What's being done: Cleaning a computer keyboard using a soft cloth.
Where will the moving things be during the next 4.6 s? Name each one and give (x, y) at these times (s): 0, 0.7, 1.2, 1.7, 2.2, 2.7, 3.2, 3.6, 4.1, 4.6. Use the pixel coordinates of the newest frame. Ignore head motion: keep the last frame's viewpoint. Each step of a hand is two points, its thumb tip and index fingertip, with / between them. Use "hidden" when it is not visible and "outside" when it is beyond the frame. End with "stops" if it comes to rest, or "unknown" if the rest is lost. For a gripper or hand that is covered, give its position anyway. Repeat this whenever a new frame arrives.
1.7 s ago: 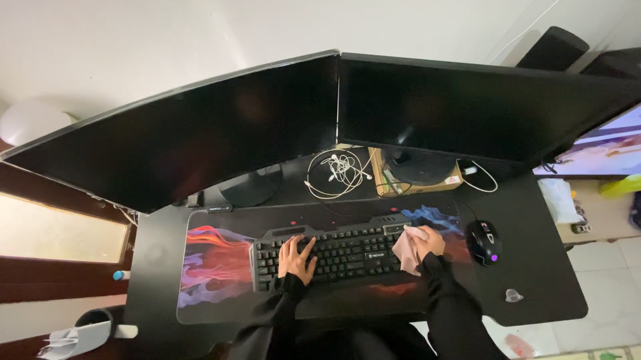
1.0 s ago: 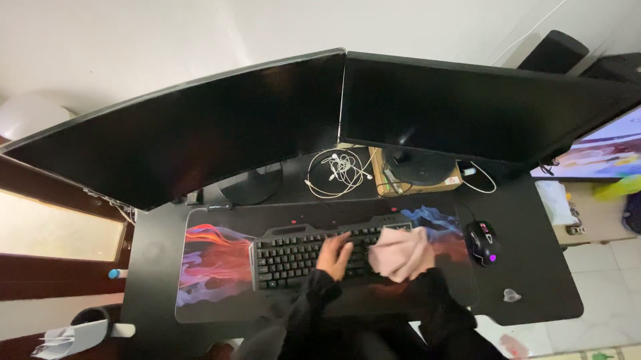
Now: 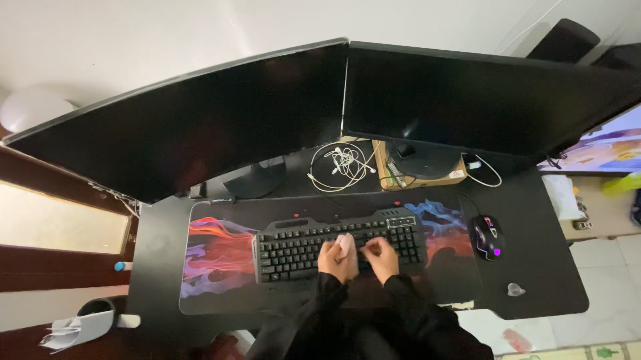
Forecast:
pink cleaning cloth: (347, 252) (342, 243) (351, 243) (367, 232) (362, 228) (363, 225) (372, 226) (384, 236) (393, 230) (395, 228)
left hand: (349, 252)/(343, 240) (343, 239)/(338, 232) (350, 239)/(346, 236) (369, 237)/(366, 224) (361, 227)/(359, 223) (362, 220)/(359, 214) (374, 224)/(373, 214) (384, 229)/(384, 225) (391, 235)/(389, 225) (395, 228)/(396, 221)
right hand: (365, 248)/(367, 244) (388, 247)/(383, 234) (390, 243)/(391, 224) (392, 243)/(393, 224) (392, 243)/(393, 225) (393, 244)/(393, 226) (403, 238)/(396, 221) (419, 231)/(402, 210) stops

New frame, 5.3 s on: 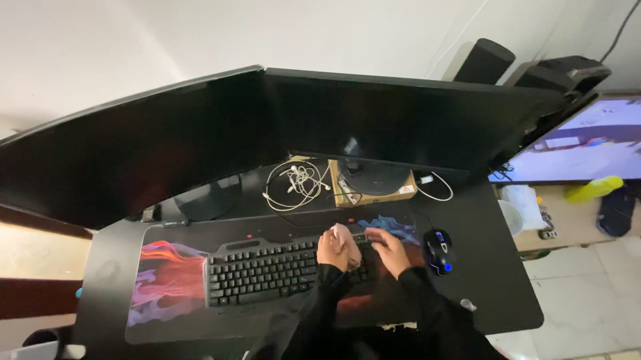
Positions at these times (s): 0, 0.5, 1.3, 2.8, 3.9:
pink cleaning cloth: (346, 244) (365, 247) (346, 251) (370, 246) (368, 264)
left hand: (349, 243)/(341, 233) (311, 252)/(311, 249) (304, 260)/(302, 246) (303, 261)/(301, 247) (299, 260)/(300, 248)
right hand: (376, 245)/(367, 228) (367, 247)/(368, 240) (353, 259)/(345, 247) (368, 228)/(362, 226) (376, 256)/(365, 248)

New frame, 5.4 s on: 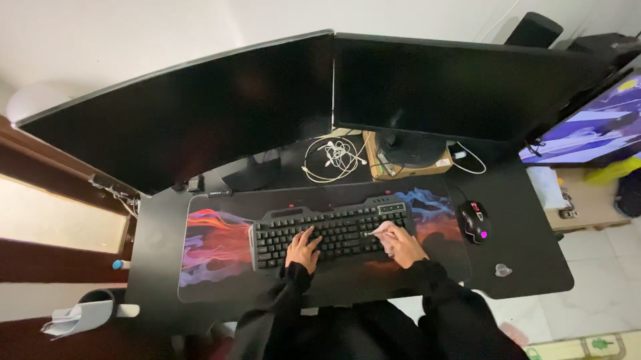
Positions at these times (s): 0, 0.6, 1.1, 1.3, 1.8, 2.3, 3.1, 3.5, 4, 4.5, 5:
pink cleaning cloth: (386, 235) (368, 246) (370, 248) (380, 238) (363, 224) (372, 214) (348, 220) (341, 225) (339, 242) (341, 239) (309, 233)
left hand: (317, 253)/(320, 237) (318, 256)/(323, 237) (320, 254)/(323, 237) (318, 250)/(319, 236) (312, 244)/(313, 234) (301, 244)/(295, 227) (294, 245)/(290, 227) (290, 247)/(288, 230) (280, 249)/(279, 229) (274, 246)/(277, 233) (274, 250)/(270, 233)
right hand: (391, 243)/(382, 236) (368, 250)/(365, 242) (374, 254)/(369, 250) (383, 236)/(374, 229) (375, 237)/(360, 228) (375, 216)/(370, 208) (353, 227)/(351, 213) (348, 233)/(340, 227) (347, 253)/(337, 241) (346, 250)/(340, 236) (314, 246)/(307, 235)

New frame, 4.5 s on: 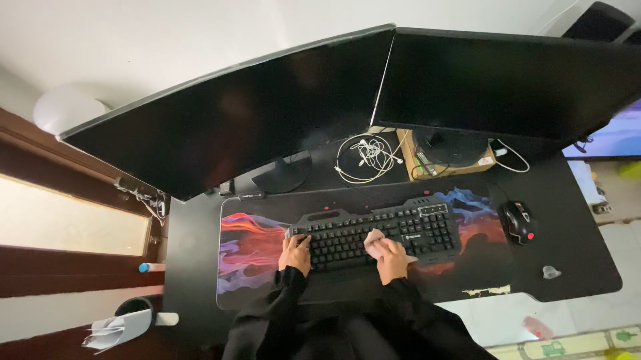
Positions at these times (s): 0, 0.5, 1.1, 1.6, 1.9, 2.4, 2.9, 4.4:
pink cleaning cloth: (376, 243) (344, 237) (381, 244) (377, 242) (370, 225) (364, 228) (353, 242) (385, 251)
left hand: (307, 249)/(310, 236) (307, 253)/(303, 236) (315, 252)/(313, 237) (312, 246)/(311, 234) (310, 244)/(311, 234) (308, 248)/(306, 234) (305, 247)/(307, 234) (343, 248)/(345, 246)
right hand: (382, 254)/(375, 240) (349, 250)/(342, 239) (390, 252)/(383, 239) (378, 245)/(368, 226) (373, 227)/(371, 212) (371, 235)/(364, 224) (361, 246)/(353, 240) (376, 234)/(387, 234)

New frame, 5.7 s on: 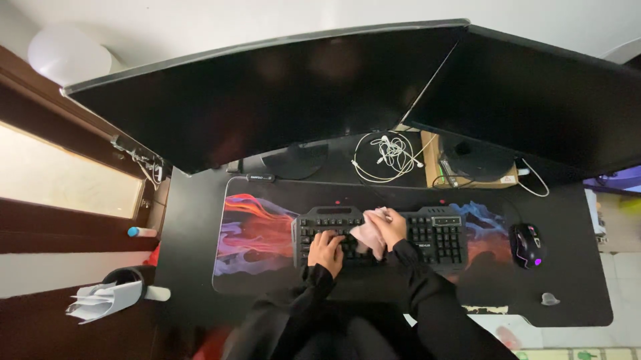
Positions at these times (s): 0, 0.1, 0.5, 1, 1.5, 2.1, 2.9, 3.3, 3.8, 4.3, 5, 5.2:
pink cleaning cloth: (370, 234) (360, 235) (351, 238) (343, 234) (340, 234) (334, 235) (319, 232) (319, 234) (310, 217) (311, 228) (301, 225) (305, 226)
left hand: (339, 247)/(342, 237) (340, 250)/(343, 237) (337, 252)/(341, 235) (330, 237)/(332, 222) (327, 235)/(329, 223) (322, 234)/(325, 229) (314, 244)/(315, 238) stops
right hand: (369, 215)/(373, 212) (359, 220)/(363, 216) (350, 236)/(349, 227) (351, 235)/(343, 224) (347, 234)/(341, 219) (338, 237)/(328, 224) (322, 239)/(314, 229) (323, 236)/(313, 228) (315, 227)/(311, 214) (314, 238)/(310, 229) (304, 234)/(298, 227) (310, 237)/(302, 229)

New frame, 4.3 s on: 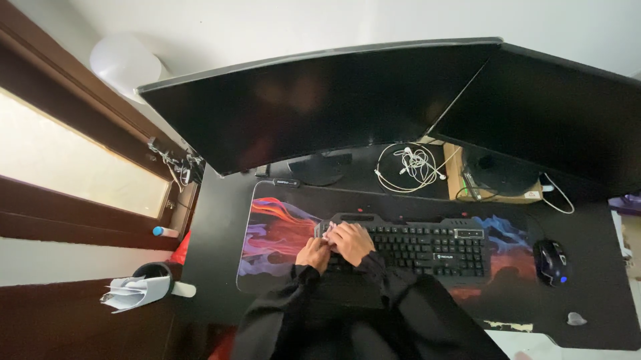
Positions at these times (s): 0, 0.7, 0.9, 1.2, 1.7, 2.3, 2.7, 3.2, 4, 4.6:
pink cleaning cloth: (330, 235) (321, 231) (325, 233) (353, 240) (347, 235) (325, 232) (341, 239) (334, 238) (357, 235) (318, 234)
left hand: (329, 251)/(328, 249) (327, 253)/(329, 249) (327, 252)/(329, 247) (329, 249)/(329, 245) (329, 248)/(330, 244) (326, 251)/(328, 247) (327, 250)/(328, 245) (326, 250)/(328, 245) (325, 245)/(323, 235) (322, 243)/(320, 240)
right hand: (332, 246)/(329, 236) (323, 240)/(318, 234) (329, 244)/(322, 235) (359, 246)/(353, 239) (348, 243)/(342, 240) (331, 243)/(324, 234) (345, 246)/(340, 238) (337, 247)/(331, 237) (360, 245)/(356, 233) (327, 242)/(317, 233)

